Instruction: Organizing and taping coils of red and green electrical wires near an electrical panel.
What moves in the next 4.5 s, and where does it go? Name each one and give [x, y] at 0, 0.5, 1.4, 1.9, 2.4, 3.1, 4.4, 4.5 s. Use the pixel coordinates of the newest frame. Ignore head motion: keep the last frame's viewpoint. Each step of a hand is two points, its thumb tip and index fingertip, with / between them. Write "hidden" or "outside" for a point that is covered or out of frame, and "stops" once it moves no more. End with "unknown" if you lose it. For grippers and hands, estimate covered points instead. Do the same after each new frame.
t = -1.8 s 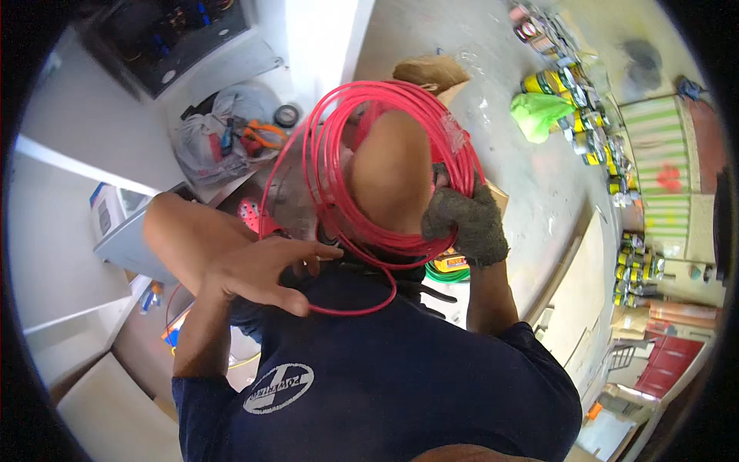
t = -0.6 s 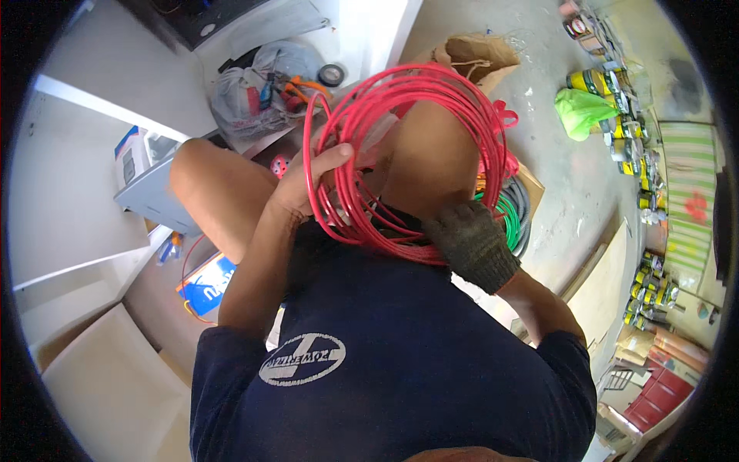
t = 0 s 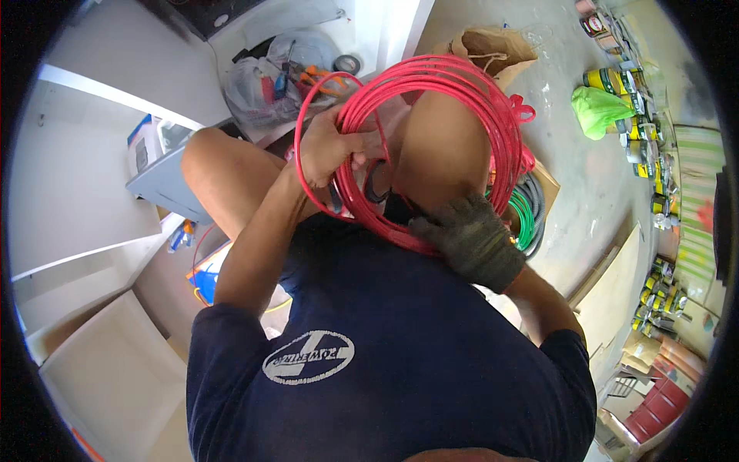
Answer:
coil of red electrical wire: [425, 155] [413, 178] [324, 40] [366, 137] [378, 206] [407, 184] [350, 178] [314, 137]
left hand: [375, 142]/[374, 117] [355, 147]/[397, 118] [309, 7]/[294, 20] [342, 144]/[348, 110] [322, 259]/[331, 225] [320, 208]/[314, 171] [272, 231]/[283, 221] [189, 164]/[168, 120]
right hand: [442, 241]/[432, 222] [485, 59]/[473, 38] outside [370, 8]/outside [388, 70]/[367, 48] outside [357, 92]/[360, 89] [377, 49]/[383, 47]

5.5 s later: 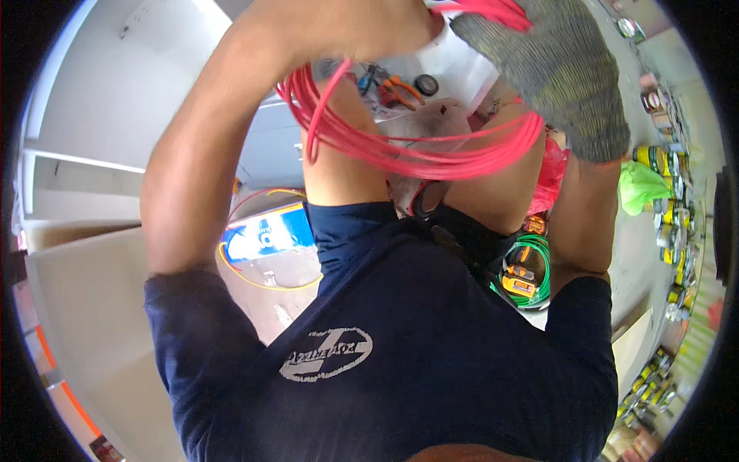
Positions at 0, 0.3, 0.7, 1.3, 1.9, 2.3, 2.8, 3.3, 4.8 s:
coil of red electrical wire: [410, 98] [481, 49] [476, 146] [434, 141] [351, 102] [415, 121] [412, 135] [408, 141] [410, 160]
roll of black electrical tape: [426, 84] [426, 84] [426, 84] [426, 84] [444, 88] [458, 163] [463, 178] stops
left hand: [433, 10]/outside [455, 26]/[441, 5] [325, 258]/[348, 220] [397, 224]/[389, 228] [327, 124]/[333, 135] [443, 171]/[436, 148] [447, 179]/[441, 174] [452, 189]/[444, 180] [455, 198]/[448, 182]
right hand: [476, 24]/[485, 4] outside [487, 106]/[501, 82] [499, 77]/[485, 69] [436, 87]/[439, 82] [459, 193]/[455, 159] [456, 207]/[463, 178] [455, 210]/[459, 199] [465, 207]/[466, 194]

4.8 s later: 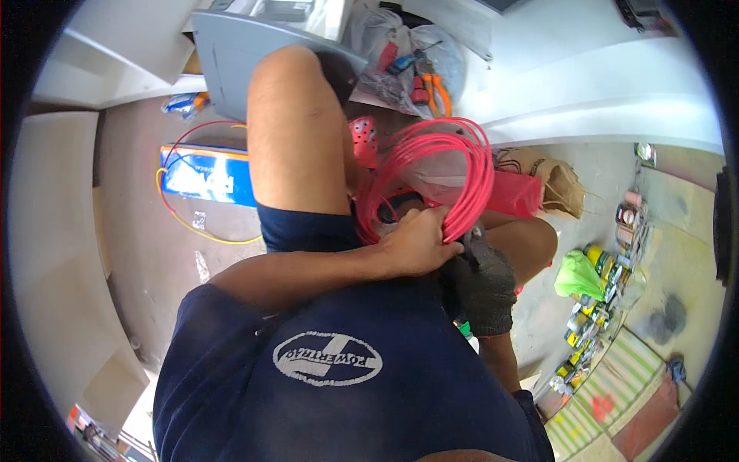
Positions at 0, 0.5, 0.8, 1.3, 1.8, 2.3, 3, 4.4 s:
coil of red electrical wire: [427, 182] [433, 181] [436, 190] [432, 181] [457, 196] [433, 191] [471, 217] [480, 218]
roll of black electrical tape: [472, 240] [467, 245] [463, 252] [466, 247] [452, 248] [465, 243] hidden [498, 206]
left hand: [455, 247]/[452, 225] [449, 236]/[445, 230] [441, 243]/[439, 235] [440, 241]/[435, 233] [436, 257]/[431, 253] [438, 247]/[436, 231] [458, 248]/[479, 225] [475, 191]/[482, 166]
right hand: [458, 259]/[464, 245] [447, 267]/[463, 243] [444, 272]/[461, 248] [446, 264]/[462, 245] [437, 272]/[440, 246] [454, 279]/[454, 259] [456, 252]/[440, 245] [496, 198]/[513, 178]

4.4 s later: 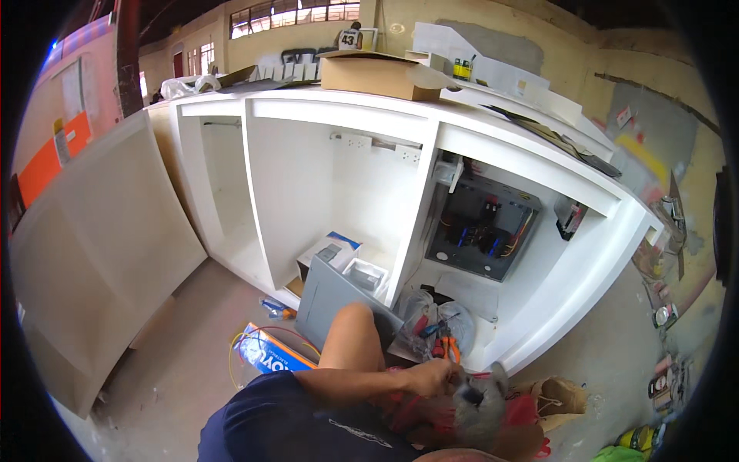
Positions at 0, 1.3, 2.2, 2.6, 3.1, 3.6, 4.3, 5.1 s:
coil of red electrical wire: [462, 410] [466, 379] [432, 423] [442, 414] [457, 412] [458, 380] [472, 372] [472, 366]
roll of black electrical tape: [469, 395] [509, 424] hidden hidden hidden [502, 417] [466, 425] [470, 431]
left hand: [457, 392]/[463, 378] [481, 309]/[453, 310] [422, 449]/[419, 356] outside/[427, 451] [446, 460]/[456, 450] [446, 419]/[451, 411] [460, 413]/[459, 405] [462, 406]/[464, 403]
right hand: [467, 390]/[479, 378] [522, 431]/[515, 425] outside/[462, 459] [455, 453]/[454, 448] [472, 457]/[482, 443] [479, 409]/[481, 410] [452, 423]/[454, 428] [460, 429]/[466, 428]

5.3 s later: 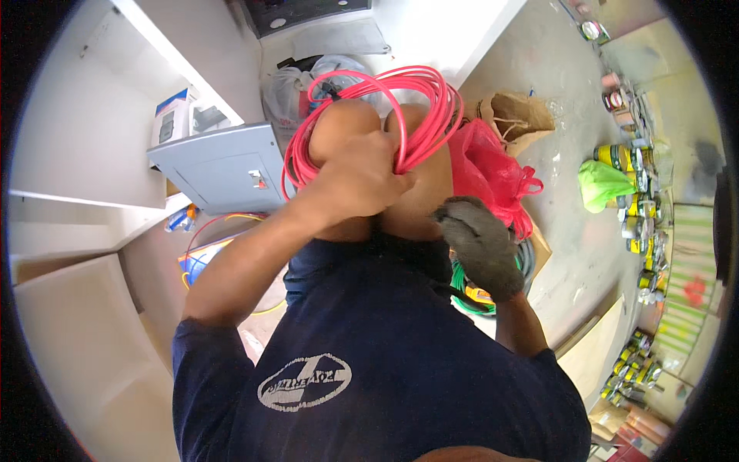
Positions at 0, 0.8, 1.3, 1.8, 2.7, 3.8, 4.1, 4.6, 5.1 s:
coil of red electrical wire: [372, 129] [366, 146] [376, 148] [375, 149] [369, 157] [218, 256] [220, 232] [207, 97] [450, 59]
roll of black electrical tape: [450, 211] [435, 190] [443, 213] [384, 135] [439, 206] [496, 157] [433, 123] [351, 90] [351, 90]
red plastic bag: [491, 173] [491, 173] [491, 173] [491, 173] [491, 173] [491, 173] [491, 173] [491, 173] [481, 204]
left hand: [402, 182]/[389, 165] [418, 207]/[413, 186] [405, 200]/[397, 178] [405, 207]/[414, 166] [425, 223]/[416, 176] [233, 308]/[236, 311] [193, 298]/[201, 286] [75, 152]/[91, 160] outside
right hand: [444, 235]/[446, 224] [429, 192]/[439, 190] [442, 207]/[454, 186] [400, 185]/[402, 159] [446, 234]/[445, 194] [502, 163]/[494, 159] [392, 88]/[398, 89] [412, 109]/[417, 106] [446, 160]/[446, 155]

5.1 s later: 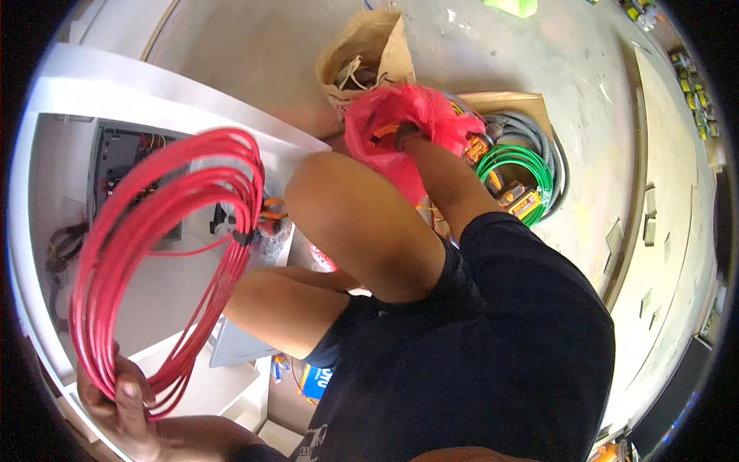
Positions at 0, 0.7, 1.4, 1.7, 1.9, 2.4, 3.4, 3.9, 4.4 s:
coil of red electrical wire: [167, 266] [168, 321] [355, 37] [370, 83] [349, 121] [362, 161] [356, 184] [353, 174] [350, 170]
red plastic bag: [406, 133] [377, 147] [370, 151] [370, 151] [368, 156] [370, 150] [370, 145] stops
left hand: [127, 427]/[100, 384] [146, 432]/[134, 411] [241, 34]/[258, 33] [329, 138]/[314, 125] [331, 160]/[318, 156] [321, 189]/[314, 176] [329, 173]/[326, 174] [319, 135]/[323, 139] [318, 135]/[324, 143]
right hand: [349, 139]/[346, 135] [364, 156]/[364, 151] [446, 45]/[434, 33] [437, 111]/[444, 101] [413, 138]/[422, 130] [421, 180]/[418, 162] [417, 192]/[406, 169] [410, 196]/[403, 175] [410, 186]/[402, 170]

